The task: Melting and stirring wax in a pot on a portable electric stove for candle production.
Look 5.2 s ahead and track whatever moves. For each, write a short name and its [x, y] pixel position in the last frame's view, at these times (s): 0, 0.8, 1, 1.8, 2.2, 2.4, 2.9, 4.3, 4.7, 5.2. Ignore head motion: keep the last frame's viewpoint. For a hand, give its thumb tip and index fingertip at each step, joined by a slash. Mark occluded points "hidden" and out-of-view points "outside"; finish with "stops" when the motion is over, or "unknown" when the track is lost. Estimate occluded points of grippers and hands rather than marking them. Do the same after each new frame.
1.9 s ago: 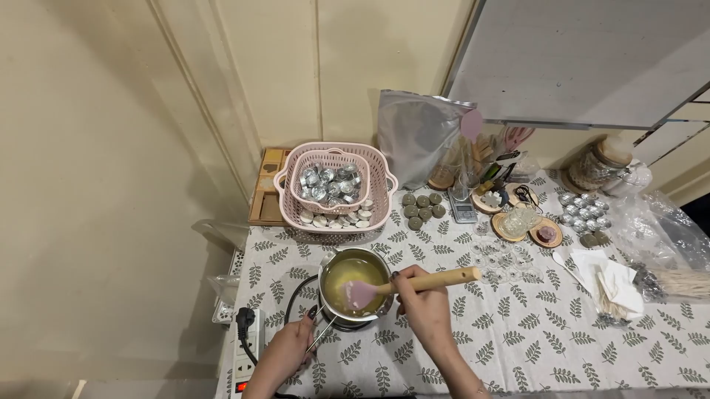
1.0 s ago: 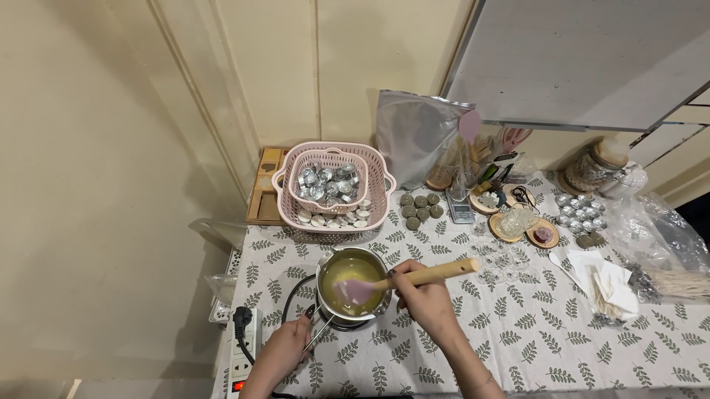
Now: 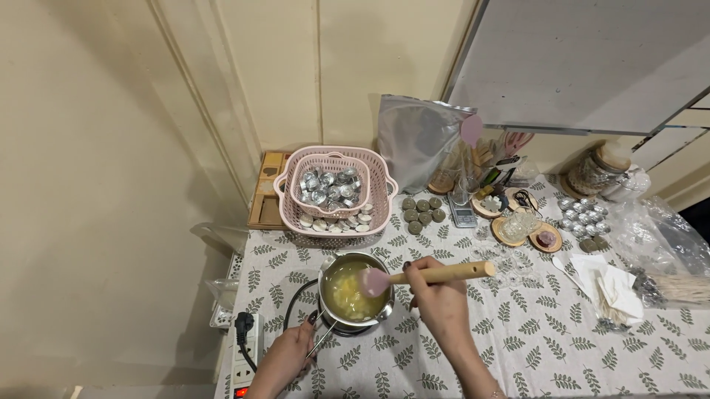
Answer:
pink silicone spatula with wooden handle: [425, 276] [422, 281] [427, 285] [422, 293] [426, 286] [422, 297] [425, 285] [424, 276] [409, 286] [409, 286]
right hand: [410, 269]/[407, 273] [407, 274]/[407, 279] [415, 278]/[411, 284] [411, 286]/[406, 294] [413, 278]/[410, 284] [410, 290]/[404, 297] [410, 277]/[410, 283] [410, 270]/[410, 278] [395, 280]/[393, 287] [395, 281]/[395, 289]

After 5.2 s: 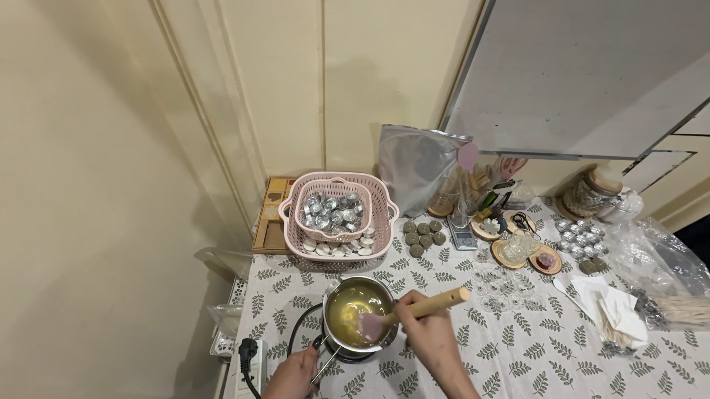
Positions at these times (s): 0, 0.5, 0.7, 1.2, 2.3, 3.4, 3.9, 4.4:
pink silicone spatula with wooden handle: [413, 311] [417, 302] [417, 309] [419, 306] [410, 309] [429, 304] [413, 305] [412, 315]
right hand: [399, 307]/[398, 314] [405, 298]/[404, 303] [403, 305]/[402, 313] [408, 302]/[407, 307] [398, 303]/[397, 308] [416, 297]/[415, 307] [398, 299]/[398, 303] [399, 311]/[397, 318]

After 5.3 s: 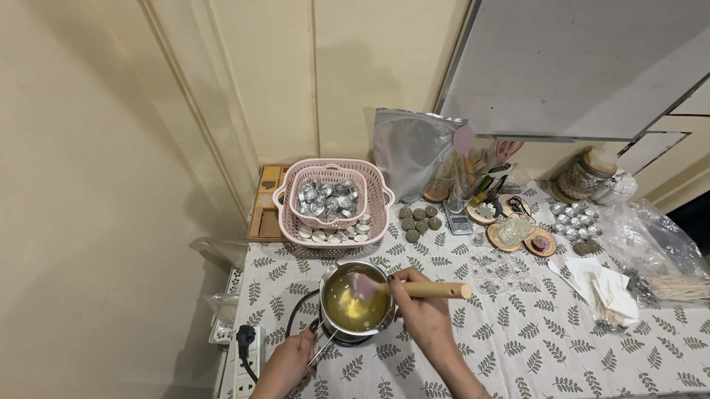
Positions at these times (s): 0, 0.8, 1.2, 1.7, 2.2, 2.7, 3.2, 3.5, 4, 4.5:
pink silicone spatula with wooden handle: [408, 289] [414, 279] [406, 290] [407, 286] [407, 282] [426, 291] [418, 294] [419, 291] [418, 295] [419, 289]
right hand: [392, 282]/[392, 287] [402, 275]/[402, 280] [392, 284]/[390, 292] [395, 281]/[393, 292] [394, 277]/[394, 286] [410, 282]/[408, 288] [403, 283]/[400, 293] stops

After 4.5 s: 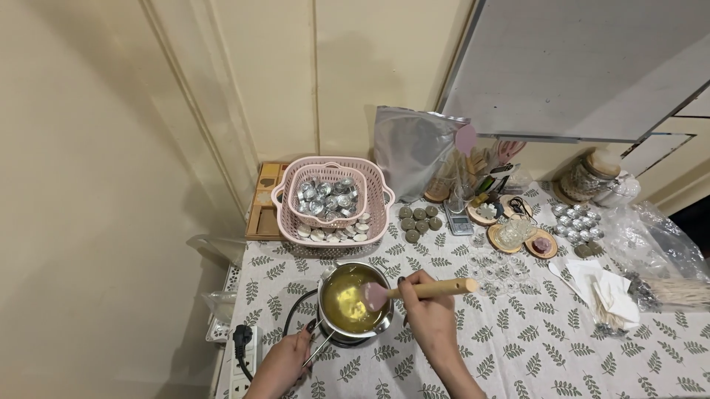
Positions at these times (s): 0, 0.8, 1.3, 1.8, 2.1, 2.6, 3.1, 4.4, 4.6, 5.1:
pink silicone spatula with wooden handle: [418, 290] [423, 291] [425, 285] [409, 297] [405, 285] [412, 298] [409, 285] [428, 291] stops
right hand: [404, 283]/[402, 292] [409, 285]/[408, 294] [411, 277]/[410, 284] [396, 292]/[394, 298] [391, 279]/[390, 283] [400, 291]/[397, 299] [399, 277]/[395, 287] [414, 283]/[410, 289] stops

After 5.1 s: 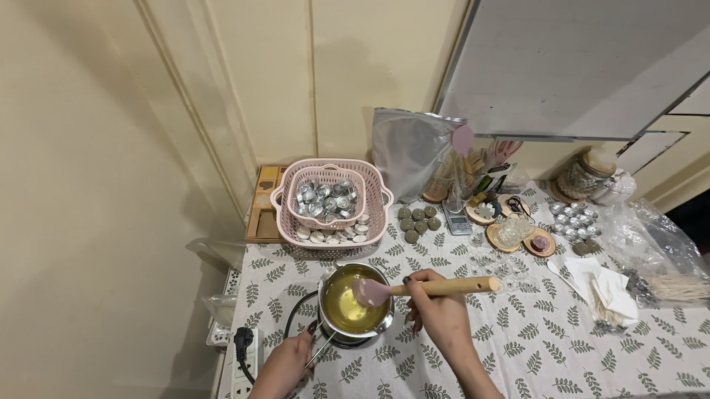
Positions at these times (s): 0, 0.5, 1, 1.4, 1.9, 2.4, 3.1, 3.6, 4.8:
pink silicone spatula with wooden handle: [424, 288] [417, 288] [414, 289] [417, 286] [416, 286] [408, 283] [400, 276] [387, 293] [415, 319]
right hand: [409, 281]/[407, 285] [404, 284]/[401, 289] [401, 285]/[401, 292] [405, 283]/[404, 289] [403, 283]/[402, 290] [395, 283]/[395, 290] [387, 275]/[387, 279] [381, 299]/[376, 303] [407, 325]/[397, 322]

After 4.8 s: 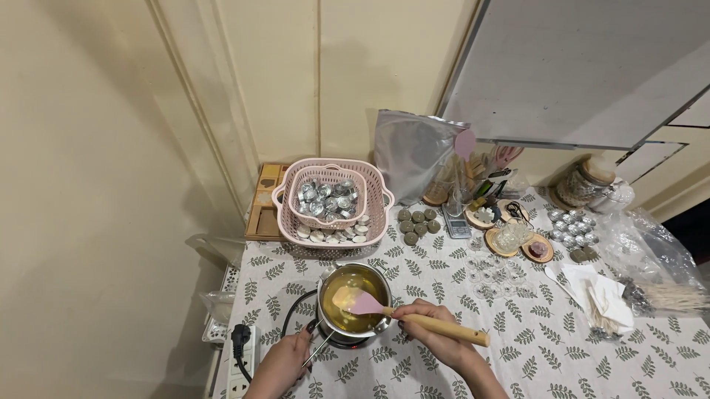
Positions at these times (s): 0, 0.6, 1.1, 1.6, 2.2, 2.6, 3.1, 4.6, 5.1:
pink silicone spatula with wooden handle: [413, 318] [411, 326] [419, 304] [402, 325] [412, 316] [395, 305] [414, 291] [398, 326] [410, 303]
right hand: [404, 325]/[394, 321] [404, 333]/[394, 326] [405, 301]/[398, 303] [390, 324]/[382, 319] [399, 308]/[389, 315] [380, 303]/[378, 306] [402, 287]/[402, 297] [385, 317]/[383, 320] [395, 294]/[390, 301]

